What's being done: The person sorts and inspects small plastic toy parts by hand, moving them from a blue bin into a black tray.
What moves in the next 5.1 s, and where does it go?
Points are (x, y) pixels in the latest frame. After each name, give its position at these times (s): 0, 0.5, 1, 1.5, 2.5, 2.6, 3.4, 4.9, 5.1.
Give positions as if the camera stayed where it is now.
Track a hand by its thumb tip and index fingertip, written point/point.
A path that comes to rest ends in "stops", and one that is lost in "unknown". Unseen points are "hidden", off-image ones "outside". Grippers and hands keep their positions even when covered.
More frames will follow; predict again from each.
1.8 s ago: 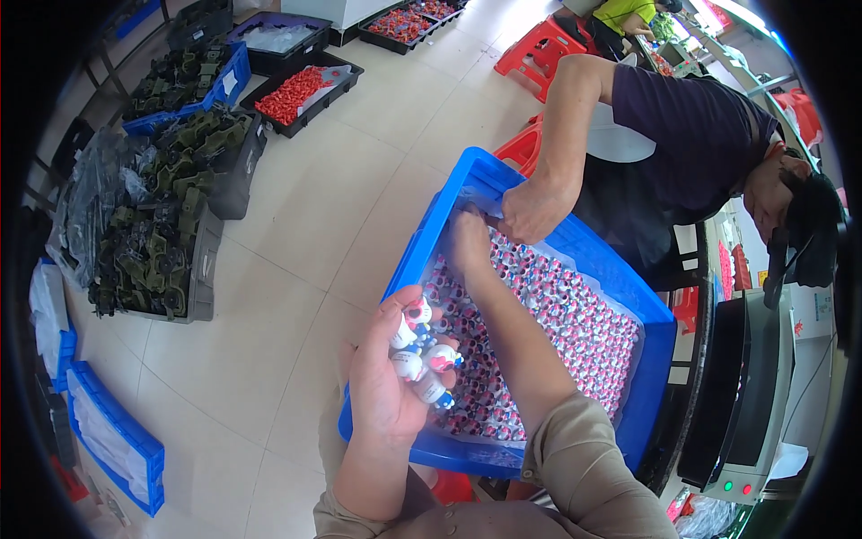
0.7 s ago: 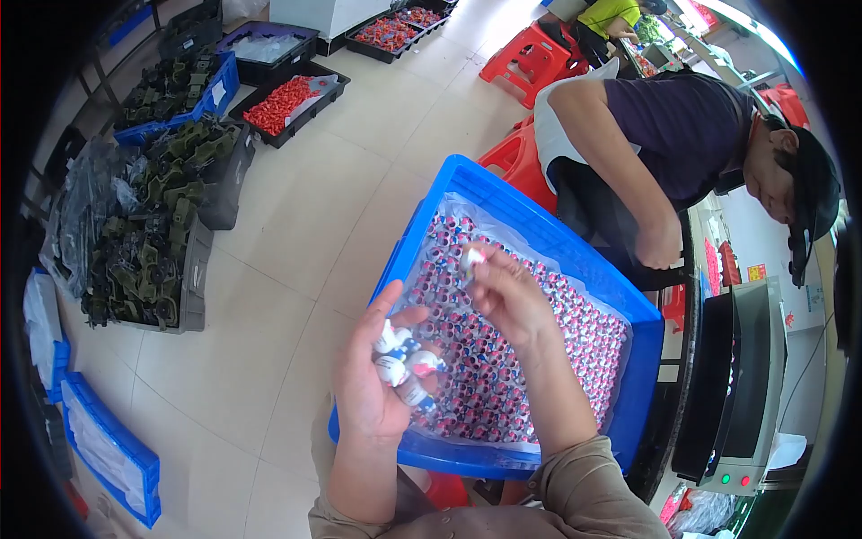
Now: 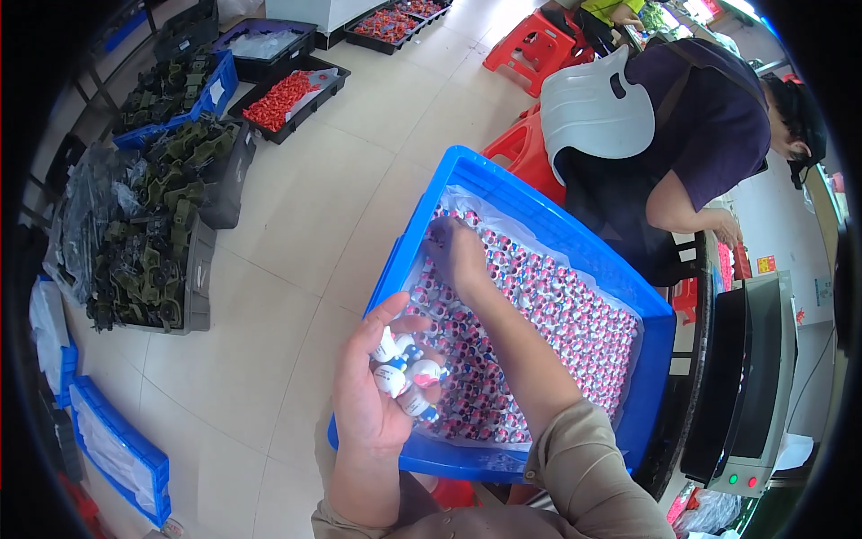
handful of white, pink and blue toy figures: (405, 373) (403, 372) (419, 372) (426, 383) (408, 375) (408, 376) (423, 392) (396, 369) (406, 372)
small white and pink toy figure: hidden hidden (407, 318) (458, 281) hidden hidden hidden hidden hidden
small white and pink toy figure: hidden hidden hidden hidden (383, 363) (383, 364) (398, 342) hidden hidden
left hand: (368, 324)/(400, 301) (365, 324)/(397, 300) (383, 318)/(413, 295) (387, 321)/(417, 297) (363, 321)/(396, 302) (364, 322)/(397, 302) (374, 317)/(427, 313) (350, 317)/(385, 302) (368, 319)/(395, 305)
right hand: (430, 243)/(437, 226) (441, 243)/(443, 228) (427, 329)/(418, 306) (464, 283)/(449, 284) (428, 262)/(425, 254) (429, 262)/(425, 254) (408, 366)/(402, 329) (428, 359)/(431, 325) (427, 388)/(426, 352)

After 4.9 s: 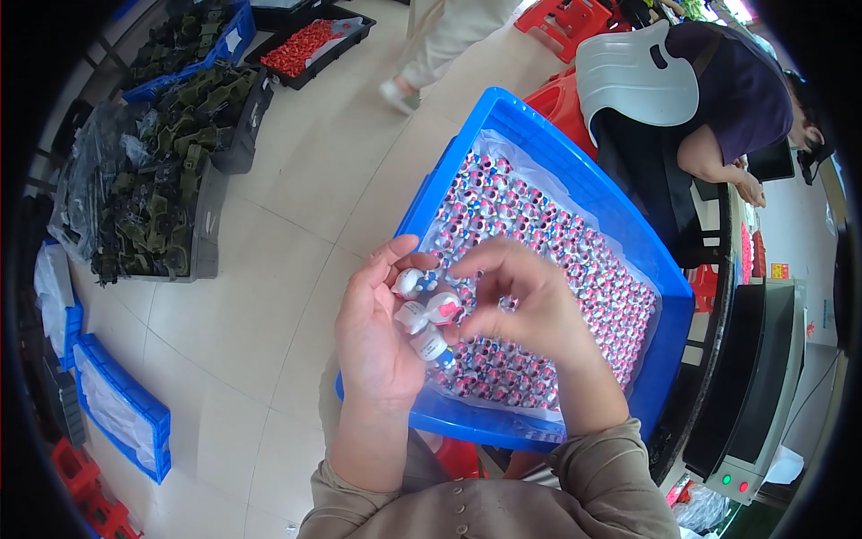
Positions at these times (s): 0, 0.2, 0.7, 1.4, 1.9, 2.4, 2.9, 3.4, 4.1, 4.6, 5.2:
handful of white, pink and blue toy figures: (423, 317) (434, 321) (402, 309) (411, 313) (409, 310) (400, 295) (406, 284) (381, 281) (383, 285) (389, 278) (394, 250)
small white and pink toy figure: (443, 309) (458, 316) (461, 222) hidden hidden hidden hidden hidden hidden hidden hidden
small white and pink toy figure: hidden hidden (419, 342) (425, 347) (426, 340) (419, 321) (433, 308) (443, 239) hidden hidden hidden
small white and pink toy figure: hidden hidden hidden hidden hidden hidden hidden (385, 293) (387, 298) (394, 291) (420, 275)
left hand: (376, 256)/(416, 242) (397, 259)/(427, 246) (361, 266)/(378, 244) (374, 265)/(391, 246) (370, 261)/(387, 246) (365, 261)/(383, 247) (381, 262)/(391, 243) (351, 268)/(351, 247) (362, 268)/(359, 250) (360, 267)/(363, 244) (370, 255)/(384, 231)
right hand: (459, 308)/(464, 271) (458, 339)/(458, 300) (460, 221)/(458, 221) (436, 240)/(440, 225) (457, 233)/(464, 223) (448, 358)/(420, 329) (449, 344)/(438, 317) (443, 254)/(452, 233) (431, 257)/(427, 237) (442, 256)/(441, 238) (432, 290)/(444, 254)

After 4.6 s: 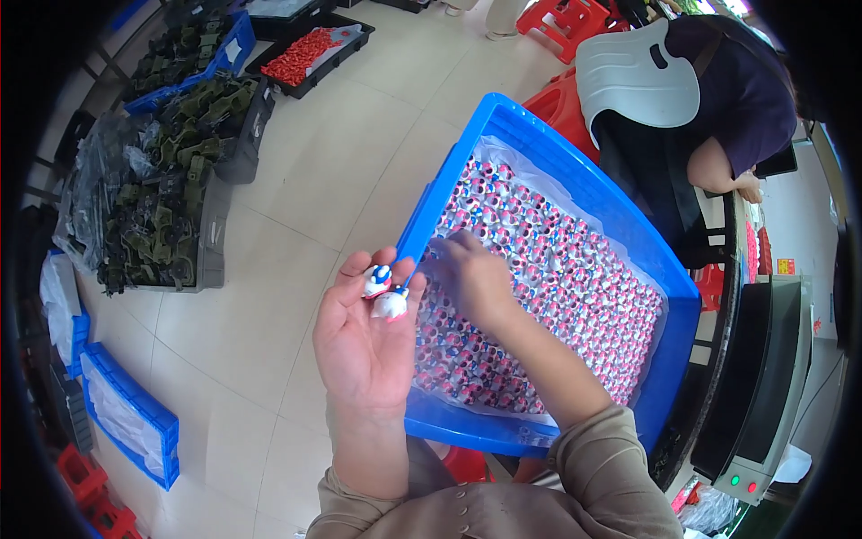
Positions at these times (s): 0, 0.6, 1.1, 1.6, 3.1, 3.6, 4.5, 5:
handful of white, pink and blue toy figures: (385, 292) (390, 264) (358, 271) (364, 274) (434, 299) hidden hidden hidden
small white and pink toy figure: (391, 305) (416, 289) (414, 273) hidden hidden hidden hidden hidden
left hand: (356, 282)/(358, 258) (366, 270)/(380, 245) (335, 275)/(352, 255) (337, 276)/(354, 252) (435, 283)/(423, 275) (340, 283)/(346, 259) (316, 263)/(321, 241) (527, 318)/(533, 300)
right hand: (441, 265)/(439, 248) (429, 302)/(440, 267) (412, 287)/(422, 265) (422, 285)/(424, 266) (439, 328)/(440, 284) (410, 308)/(416, 287) (626, 294)/(627, 278) (741, 369)/(743, 368)

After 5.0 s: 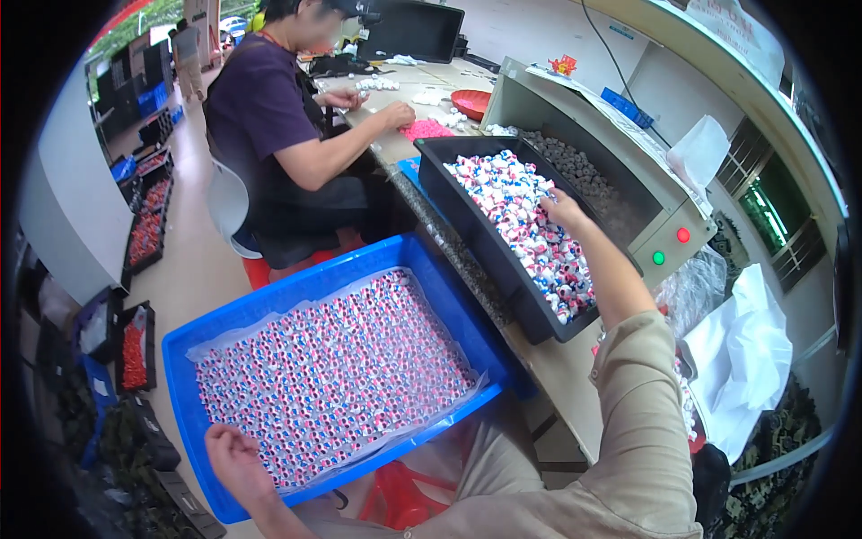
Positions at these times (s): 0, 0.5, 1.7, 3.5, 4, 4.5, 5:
handful of white, pink and blue toy figures: hidden (521, 238) (265, 460) (197, 501) (199, 499) (206, 488) (209, 494)
small white and pink toy figure: hidden hidden hidden (190, 495) (192, 492) (199, 477) (203, 453)
left hand: (222, 437)/(218, 428) (389, 387)/(388, 376) (249, 447)/(251, 429) (178, 504)/(173, 489) (180, 501)/(176, 486) (187, 489)/(185, 466) (188, 492)/(185, 469)
right hand: (540, 199)/(548, 193) (518, 246)/(519, 230) (271, 459)/(246, 445) (249, 468)/(241, 458) (252, 470)/(254, 460) (203, 467)/(203, 458) (205, 461)/(209, 452)

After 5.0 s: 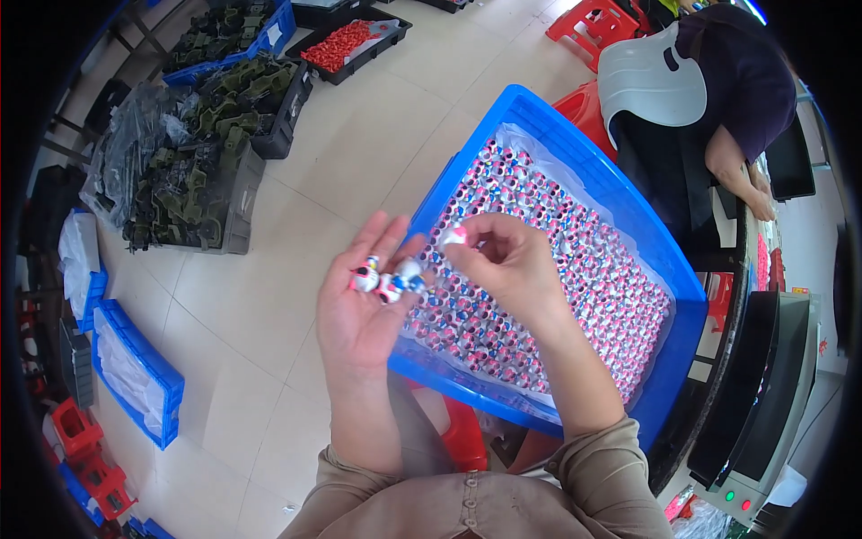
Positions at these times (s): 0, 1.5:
right hand: (451, 253)/(457, 243) (468, 243)/(462, 250)

